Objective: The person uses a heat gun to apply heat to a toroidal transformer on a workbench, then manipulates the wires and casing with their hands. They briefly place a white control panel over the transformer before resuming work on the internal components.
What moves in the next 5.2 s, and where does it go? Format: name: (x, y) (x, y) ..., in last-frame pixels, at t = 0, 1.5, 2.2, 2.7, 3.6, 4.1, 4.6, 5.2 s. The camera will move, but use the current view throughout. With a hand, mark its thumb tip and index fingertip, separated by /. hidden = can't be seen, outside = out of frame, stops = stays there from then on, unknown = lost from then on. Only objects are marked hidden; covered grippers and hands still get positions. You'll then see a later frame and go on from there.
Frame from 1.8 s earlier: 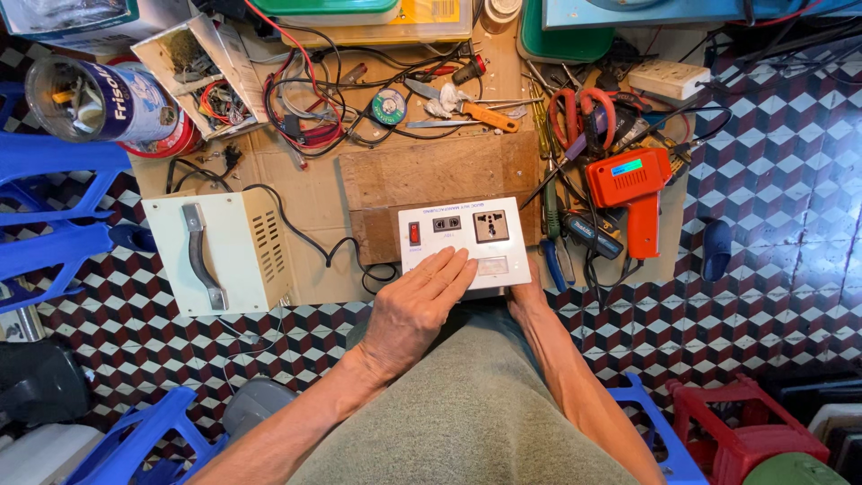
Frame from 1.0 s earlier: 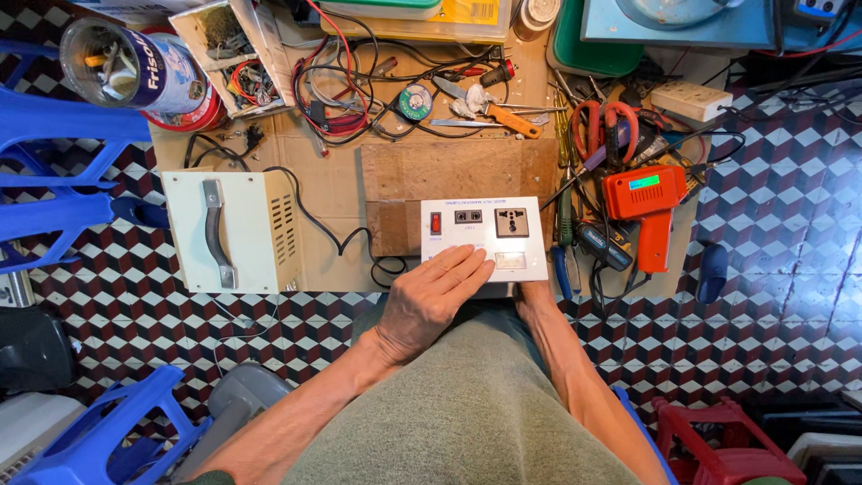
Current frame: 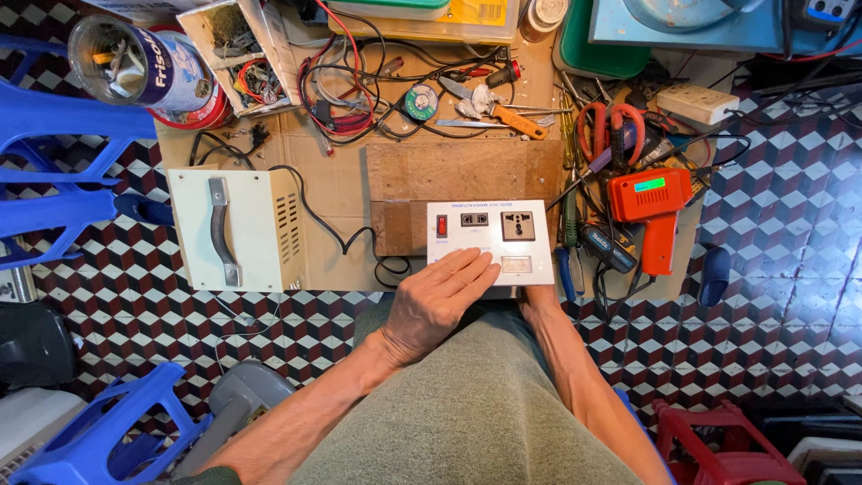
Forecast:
white transformer chassis with copper toroidal coil: (489, 245) (491, 242) (492, 244) (492, 243) (475, 208) (476, 187) (478, 181) (465, 180)
left hand: (473, 289)/(493, 266) (474, 287)/(493, 261) (479, 285)/(493, 264) (480, 284)/(492, 263) (466, 151)/(475, 133) (458, 121)/(465, 103) (463, 173)/(458, 174) (460, 228)/(450, 236)
right hand: (516, 253)/(514, 242) (521, 253)/(519, 243) (519, 254)/(518, 243) (520, 254)/(518, 243) (516, 238)/(506, 241) (532, 220)/(516, 238) (544, 125)/(542, 141) (516, 223)/(520, 241)

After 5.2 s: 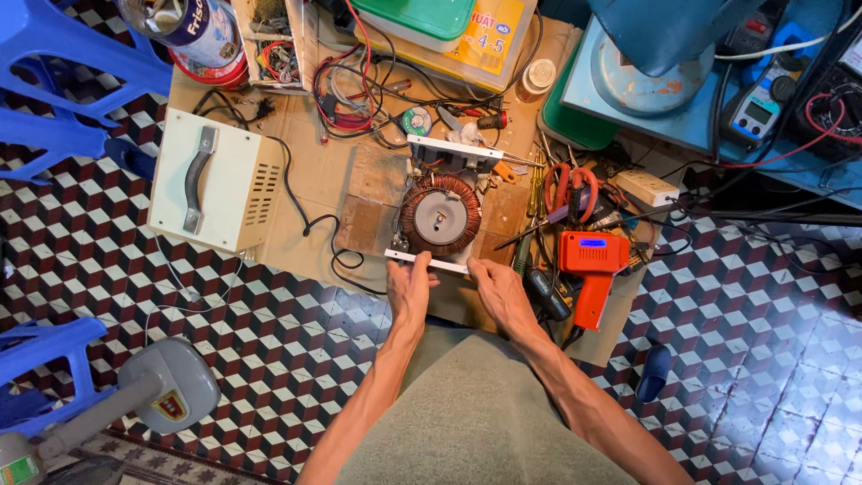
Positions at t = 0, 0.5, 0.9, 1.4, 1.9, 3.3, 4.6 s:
white transformer chassis with copper toroidal coil: (440, 212) (427, 207) (429, 200) (441, 197) (440, 198) (425, 202) (430, 211)
left hand: (425, 254)/(415, 260) (378, 235)/(342, 218) (474, 202)/(469, 191) (493, 190)/(479, 196) (471, 187)/(467, 183) (463, 208)/(461, 202) (468, 229)/(465, 226)
right hand: (474, 261)/(475, 280) (477, 248)/(470, 245) (494, 214)/(491, 201) (488, 231)/(493, 197) (499, 214)/(494, 207) (486, 218)/(486, 211) (506, 251)/(513, 215)

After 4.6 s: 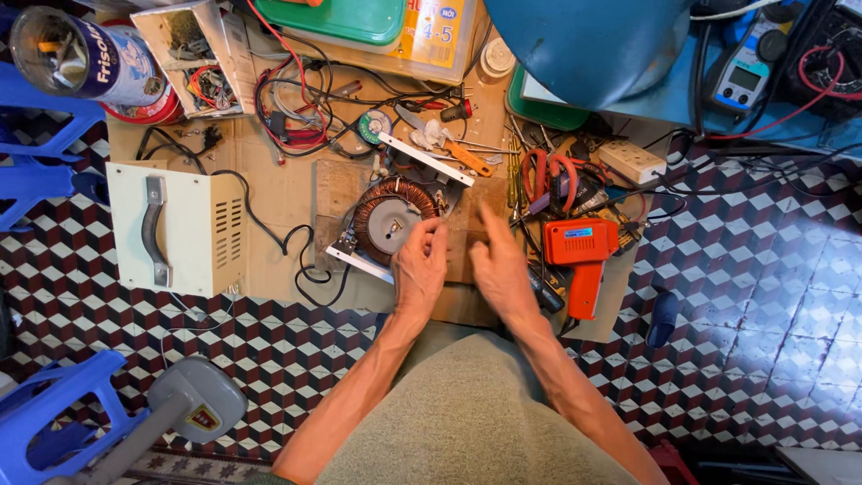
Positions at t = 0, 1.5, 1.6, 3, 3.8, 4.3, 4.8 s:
white transformer chassis with copper toroidal coil: (399, 218) (401, 223) (400, 227) (393, 198) (389, 183) stops
left hand: (442, 229)/(440, 225) (363, 277)/(353, 267) (345, 257)/(339, 244) (334, 204)/(320, 197) (396, 79)/(390, 70) (397, 80)/(390, 66) (400, 73)/(395, 74)
right hand: (485, 245)/(487, 206) (466, 245)/(472, 239) (458, 249)/(467, 245) (441, 213)/(460, 219) (440, 192)/(447, 180) (437, 189)/(447, 178) (433, 186)/(444, 171)

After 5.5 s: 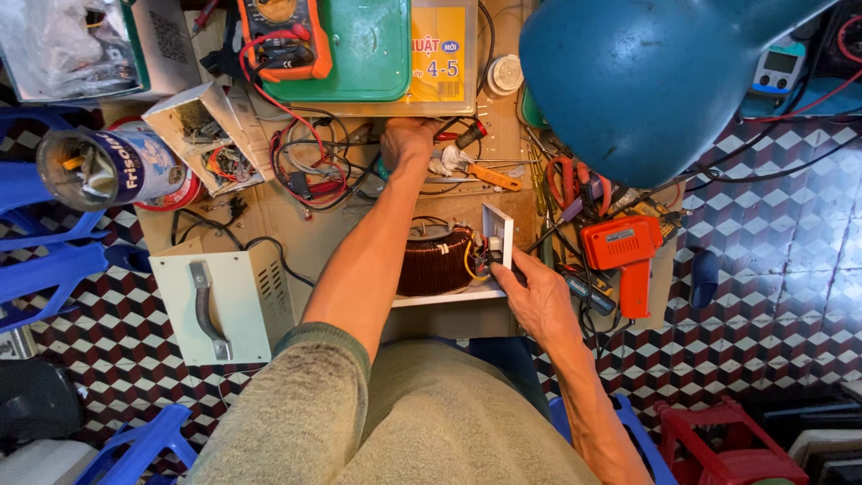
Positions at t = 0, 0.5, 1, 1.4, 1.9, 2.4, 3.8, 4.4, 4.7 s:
white transformer chassis with copper toroidal coil: (440, 261) (455, 269) (454, 301) (454, 301) (454, 301) (454, 301) (437, 254) (445, 244) (445, 244)
short thin piece of wire: hidden (435, 220) (487, 274) (490, 288) (505, 281) (541, 279) (501, 161) (511, 200) (378, 302)
left hand: (438, 121)/(427, 123) (426, 226)/(433, 227) (461, 282)/(471, 280) (470, 294)/(486, 291) (405, 296)/(431, 283) (358, 241)/(355, 229) (365, 219)/(368, 205) (386, 249)/(376, 229) (369, 326)/(374, 302)
right hand: (496, 268)/(502, 245) (503, 283)/(506, 264) (531, 304)/(519, 277) (513, 300)/(501, 286) (534, 281)/(514, 281) (563, 263)/(561, 262) (513, 159)/(507, 160) (517, 200)/(512, 206) (388, 293)/(394, 307)

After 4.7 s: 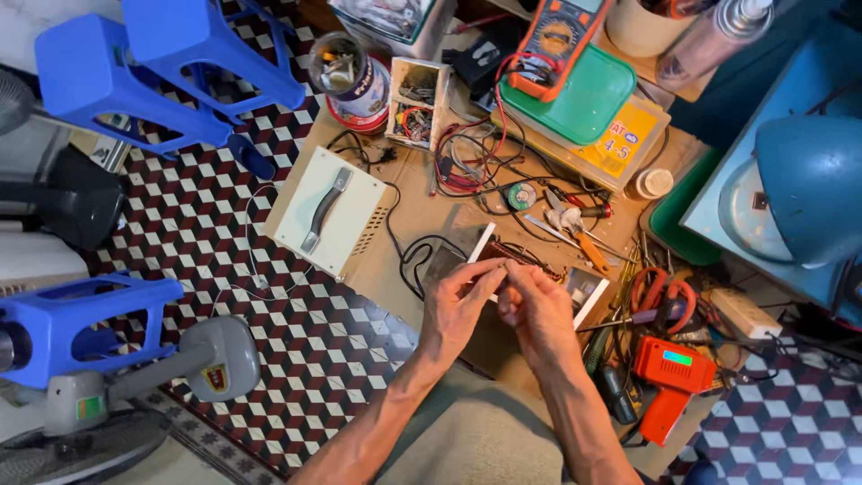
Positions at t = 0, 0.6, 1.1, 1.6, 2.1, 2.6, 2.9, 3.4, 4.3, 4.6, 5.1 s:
white transformer chassis with copper toroidal coil: (536, 276) (536, 276) (536, 276) (527, 286) (522, 308) (507, 328) (504, 333) (505, 330) (511, 301) (511, 295) (512, 291)
left hand: (496, 274)/(502, 264) (409, 186)/(413, 186) (427, 202)/(438, 208) (499, 241)/(486, 246) (478, 288)/(478, 258) (453, 335)/(453, 300) (446, 345)/(445, 312) (445, 334)/(449, 305) (494, 349)/(458, 283) (500, 346)/(456, 282) (496, 337)/(458, 281)
right hand: (515, 265)/(509, 280) (466, 298)/(460, 298) (623, 332)/(605, 342) (589, 306)/(585, 327) (569, 356)/(572, 352) (536, 391)/(548, 384) (529, 397)/(551, 385) (522, 396)/(543, 368) (541, 368)/(560, 334) stops

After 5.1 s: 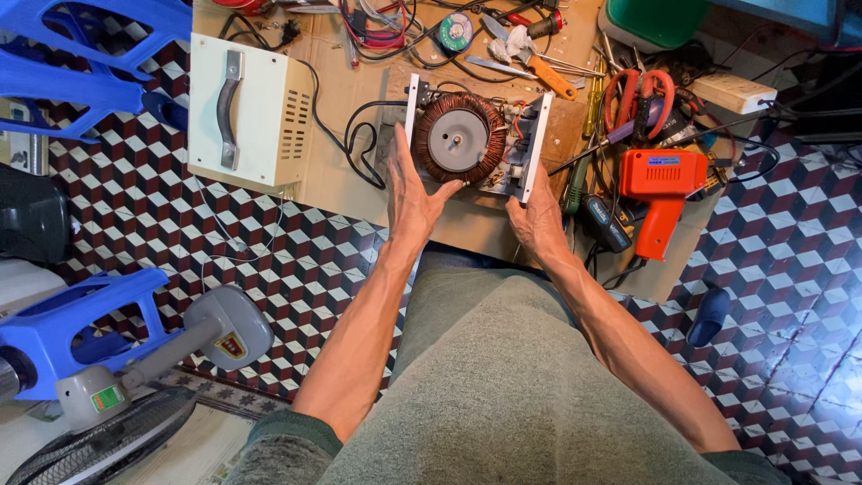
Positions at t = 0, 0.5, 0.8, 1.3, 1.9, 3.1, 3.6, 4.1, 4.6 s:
left hand: (459, 182)/(396, 126) (456, 180)/(395, 126) (452, 199)/(397, 125) (431, 144)/(416, 114) (446, 152)/(428, 118) (484, 127)/(484, 100) (492, 101)/(489, 98) (482, 118)/(473, 114) (473, 137)/(470, 129)
right hand: (516, 197)/(525, 154) (515, 196)/(522, 154) (516, 197)/(526, 152) (516, 190)/(522, 148) (517, 191)/(523, 147) (516, 196)/(530, 154) (516, 198)/(532, 159) (519, 203)/(538, 167) (519, 206)/(538, 170)

